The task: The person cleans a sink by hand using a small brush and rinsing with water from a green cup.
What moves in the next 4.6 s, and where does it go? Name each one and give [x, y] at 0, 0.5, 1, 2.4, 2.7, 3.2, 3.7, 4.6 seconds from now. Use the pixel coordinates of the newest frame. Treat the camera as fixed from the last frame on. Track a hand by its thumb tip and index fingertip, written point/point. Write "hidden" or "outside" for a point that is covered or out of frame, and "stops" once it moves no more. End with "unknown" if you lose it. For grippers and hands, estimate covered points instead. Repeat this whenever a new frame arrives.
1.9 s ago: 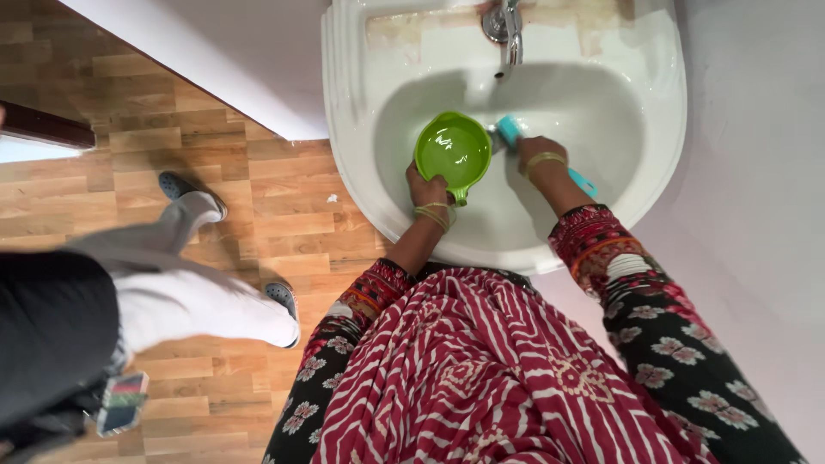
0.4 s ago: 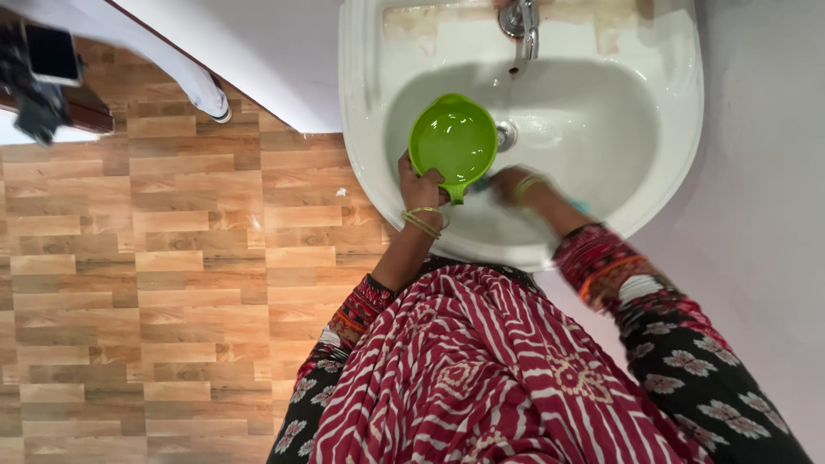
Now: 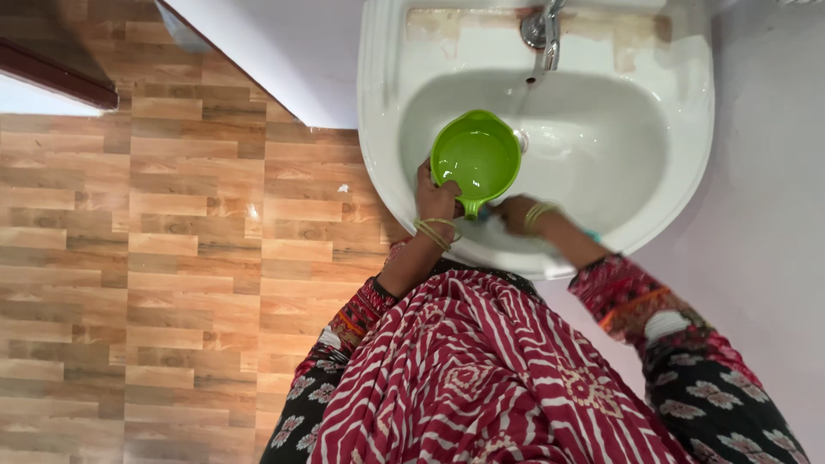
green plastic cup: [476, 156] [468, 157] [470, 166] [477, 168] [476, 173] [468, 167] stops
turquoise scrub brush: [539, 224] [587, 194] [601, 187] [575, 194] [595, 179] [580, 169] [522, 172] [590, 179]
left hand: [455, 185]/[436, 153] [451, 189]/[432, 159] [452, 193]/[434, 164] [459, 195]/[441, 167] [459, 198]/[441, 169] [453, 195]/[433, 167] stops
right hand: [507, 221]/[493, 211] [539, 187]/[556, 194] [559, 186]/[568, 180] [542, 190]/[551, 188] [572, 163]/[578, 155] [564, 157]/[567, 151] [521, 178]/[522, 165] [552, 174]/[560, 168]

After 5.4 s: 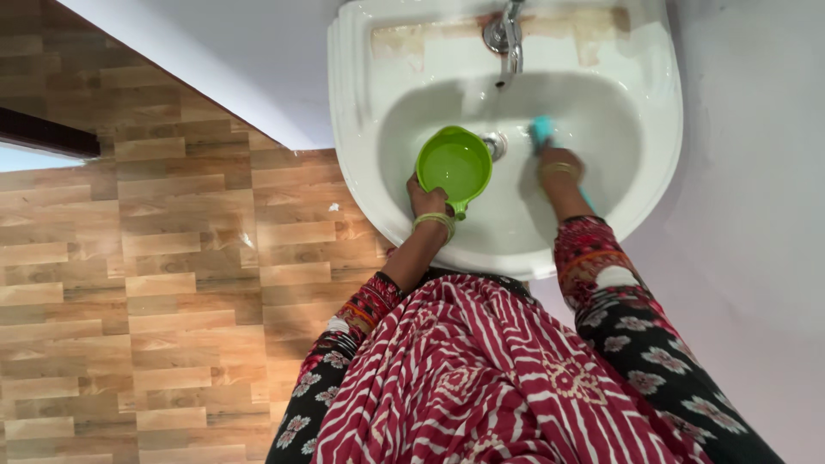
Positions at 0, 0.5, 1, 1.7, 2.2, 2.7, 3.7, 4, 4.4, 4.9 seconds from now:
turquoise scrub brush: [563, 164] [568, 163] [581, 162] [544, 217] [568, 206] [562, 183] [578, 58] [634, 48] [653, 50] [641, 52]
right hand: [543, 164]/[546, 150] [545, 155]/[552, 140] [556, 149]/[560, 135] [519, 216]/[524, 211] [546, 218]/[550, 211] [536, 170]/[542, 174] [559, 63]/[561, 52] [568, 52]/[573, 45] [577, 52]/[582, 44] [599, 56]/[603, 44]

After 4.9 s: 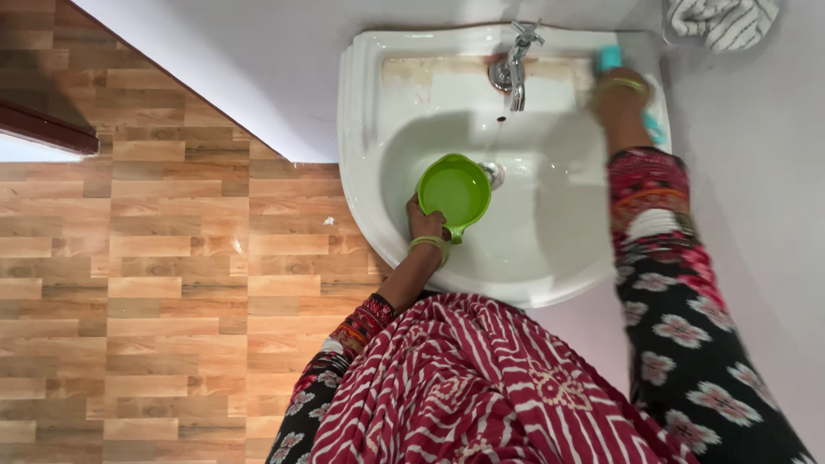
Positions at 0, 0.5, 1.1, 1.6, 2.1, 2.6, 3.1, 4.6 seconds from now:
green plastic cup: [454, 191] [453, 192] [458, 193] [493, 174] [519, 156] [514, 160] [520, 160] [490, 168]
turquoise scrub brush: [632, 95] [605, 91] [563, 105] [586, 117] [633, 121] [657, 98] [651, 107] [569, 111]
left hand: [442, 218]/[422, 190] [441, 218]/[422, 193] [445, 219]/[426, 192] [475, 202]/[457, 176] [502, 185]/[481, 155] [494, 192]/[475, 163] [503, 190]/[483, 159] [477, 199]/[456, 171]
right hand: [593, 96]/[597, 86] [579, 91]/[584, 87] [546, 89]/[551, 92] [562, 123]/[555, 109] [605, 115]/[607, 106] [610, 100]/[617, 92] [606, 107]/[618, 95] [549, 101]/[553, 92]

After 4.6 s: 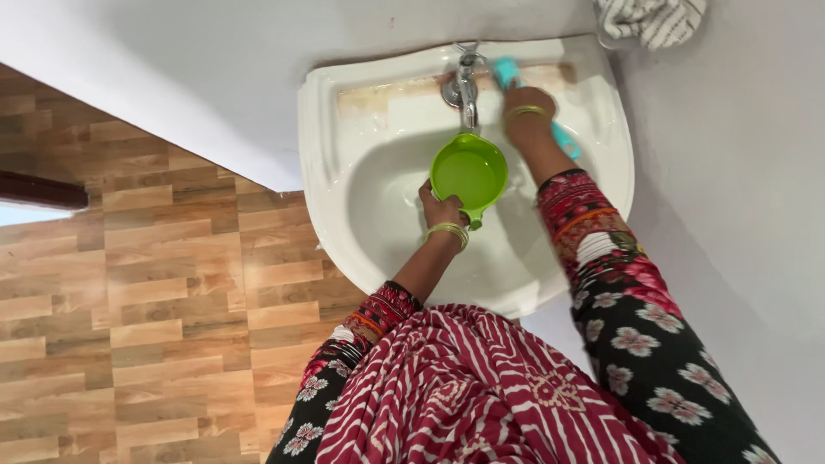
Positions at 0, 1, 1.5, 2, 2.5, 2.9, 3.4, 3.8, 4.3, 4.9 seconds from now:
green plastic cup: [468, 173] [471, 173] [466, 174] [471, 171] [497, 155] [516, 146] [475, 175] [492, 172] [494, 171] [486, 175]
turquoise scrub brush: [538, 110] [524, 106] [532, 102] [526, 104] [584, 115] [603, 126] [609, 103] [610, 98] [612, 90] [570, 103]
left hand: [459, 203]/[436, 179] [459, 204]/[436, 179] [456, 202]/[433, 179] [460, 200]/[437, 176] [483, 188]/[462, 161] [500, 178]/[478, 151] [463, 203]/[441, 178] [476, 202]/[454, 175] [478, 199]/[456, 174] [472, 204]/[450, 179]
right hand: [517, 102]/[520, 93] [503, 99]/[504, 86] [512, 96]/[514, 80] [507, 99]/[510, 88] [559, 116]/[552, 104] [570, 120]/[565, 110] [572, 106]/[578, 94] [569, 102]/[573, 92] [577, 93]/[579, 89] [548, 99]/[548, 94]

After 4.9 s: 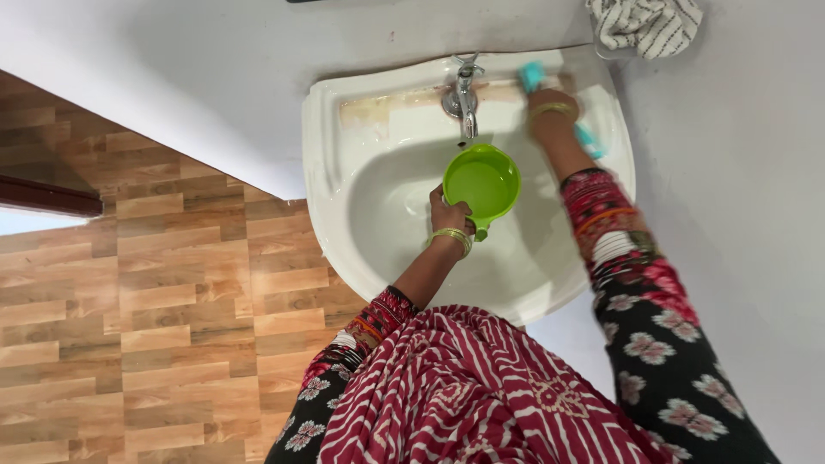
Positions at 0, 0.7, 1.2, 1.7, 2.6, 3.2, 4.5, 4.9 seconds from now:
green plastic cup: [481, 182] [453, 187] [423, 197] [415, 208] [425, 210] [419, 191] stops
turquoise scrub brush: [562, 111] [531, 130] [530, 167] [515, 180] [514, 189] [503, 175] [518, 182] [518, 187]
left hand: [468, 209]/[446, 186] [442, 215]/[422, 194] [416, 225]/[396, 208] [410, 235]/[387, 216] [415, 236]/[396, 214] [411, 218]/[392, 198] stops
right hand: [540, 107]/[540, 102] [507, 130]/[508, 125] [518, 173]/[518, 136] [507, 183]/[481, 161] [504, 187]/[476, 166] [493, 181]/[470, 159] [501, 180]/[487, 161] [500, 186]/[484, 165]

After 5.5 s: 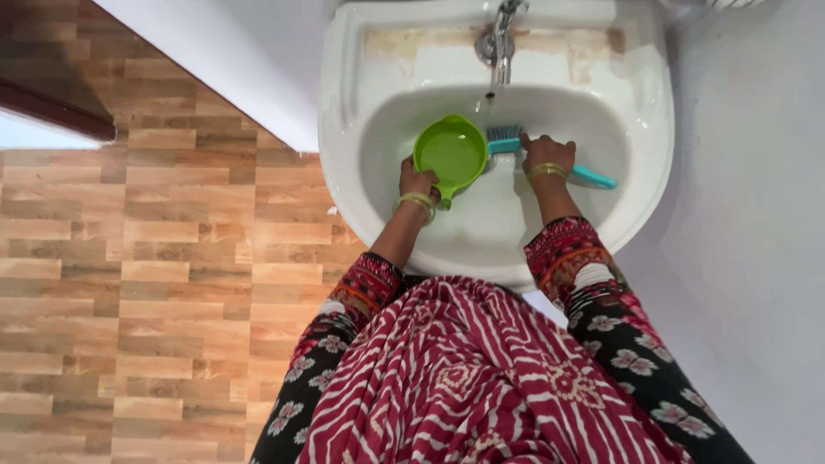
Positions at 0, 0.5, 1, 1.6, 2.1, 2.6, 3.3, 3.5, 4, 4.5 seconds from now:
green plastic cup: [450, 152] [451, 156] [450, 154] [448, 155] [426, 147] stops
turquoise scrub brush: [552, 160] [555, 152] [549, 155] [534, 164] [521, 171] [529, 171] [540, 169] [516, 192] [535, 178] [514, 193]
left hand: [434, 180]/[419, 155] [435, 183]/[417, 158] [434, 181]/[419, 157] [435, 182]/[415, 158] [412, 173]/[393, 151] [419, 175]/[400, 151] stops
right hand: [538, 155]/[522, 132] [541, 145]/[529, 118] [536, 149]/[519, 127] [516, 159]/[507, 137] [496, 177]/[510, 148] [498, 171]/[507, 146] [508, 167]/[521, 145] [486, 193]/[488, 178] [512, 184]/[527, 144] [489, 193]/[488, 166]

